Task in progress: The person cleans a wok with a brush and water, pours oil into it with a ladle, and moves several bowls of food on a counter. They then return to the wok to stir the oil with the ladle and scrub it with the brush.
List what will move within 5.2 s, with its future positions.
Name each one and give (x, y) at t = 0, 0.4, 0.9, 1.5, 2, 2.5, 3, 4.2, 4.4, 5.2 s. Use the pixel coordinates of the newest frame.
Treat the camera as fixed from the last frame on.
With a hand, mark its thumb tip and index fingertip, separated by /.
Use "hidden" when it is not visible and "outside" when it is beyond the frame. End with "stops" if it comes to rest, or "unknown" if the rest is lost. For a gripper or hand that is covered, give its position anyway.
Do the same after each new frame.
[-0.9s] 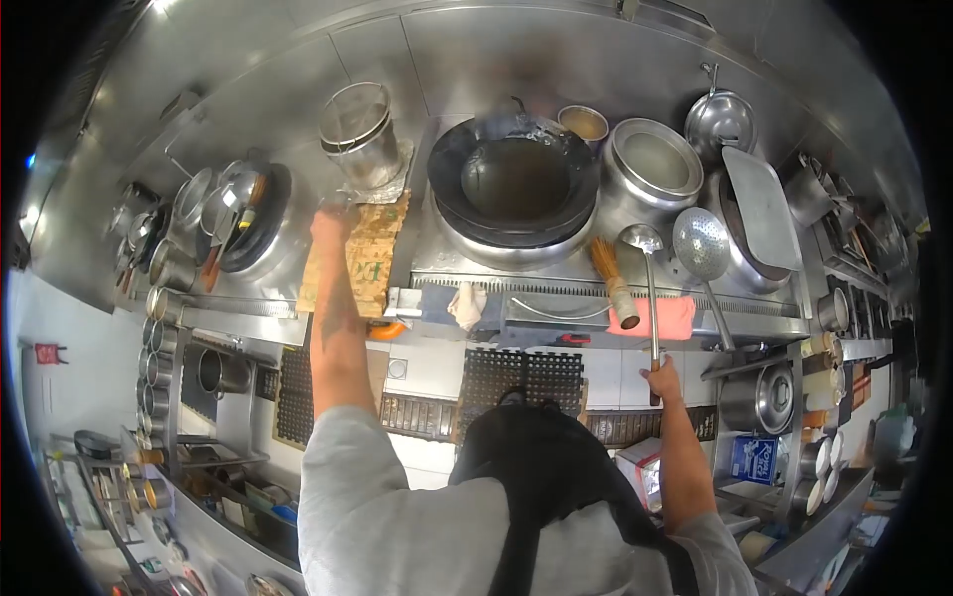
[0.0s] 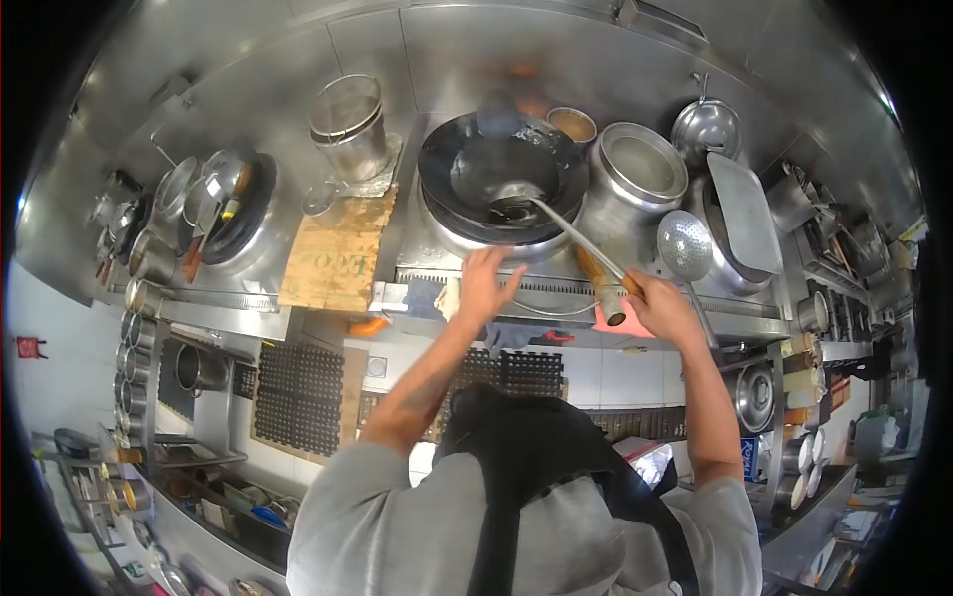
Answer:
long steel ladle with wooden handle: (573, 235) (521, 189) (567, 211) (530, 204) (524, 174) (587, 235) (527, 203) (672, 193) (669, 202) (653, 301)
left hand: (519, 269)/(508, 256) (403, 445)/(397, 446) (421, 458)/(421, 466) (424, 433)/(418, 440) (417, 482)/(416, 491) (421, 409)/(417, 412) (419, 457)/(416, 454) (439, 444)/(433, 435) (433, 452)/(427, 445) (420, 430)/(422, 425)
right hand: (634, 295)/(633, 269) (561, 237)/(560, 217) (611, 275)/(611, 255) (577, 261)/(575, 240) (553, 224)/(553, 207) (635, 307)/(634, 283) (575, 253)/(570, 240) (668, 235)/(674, 233) (683, 222)/(680, 221) (651, 370)/(653, 362)

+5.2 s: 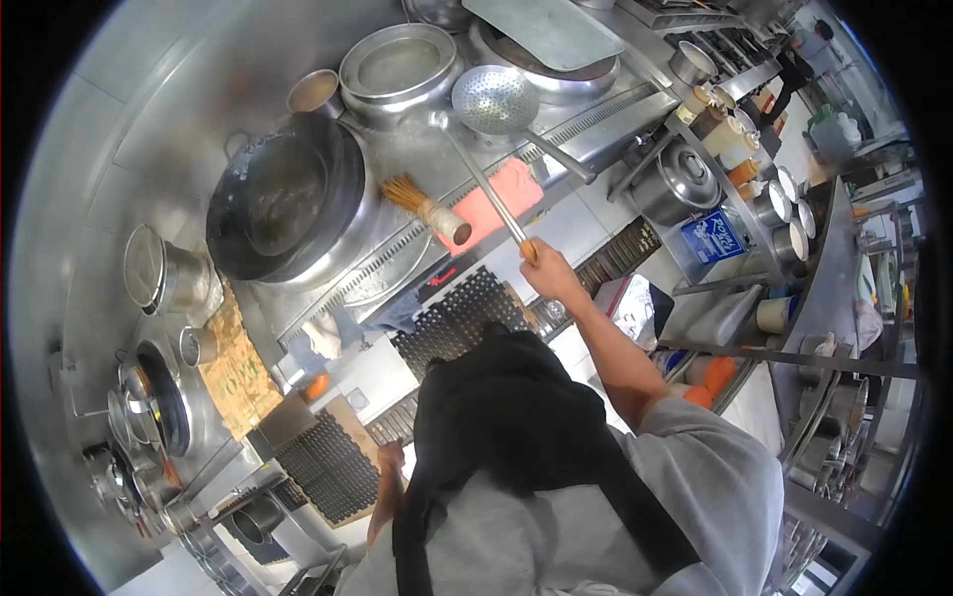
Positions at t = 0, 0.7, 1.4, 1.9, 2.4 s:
left hand: (401, 444)/(400, 437) (436, 338)/(435, 342) (499, 387)/(495, 387) (590, 493)/(583, 486) outside
right hand: (523, 264)/(522, 251) (512, 359)/(528, 345) (526, 499)/(537, 494) (504, 583)/(508, 585) (399, 526)/(391, 515)

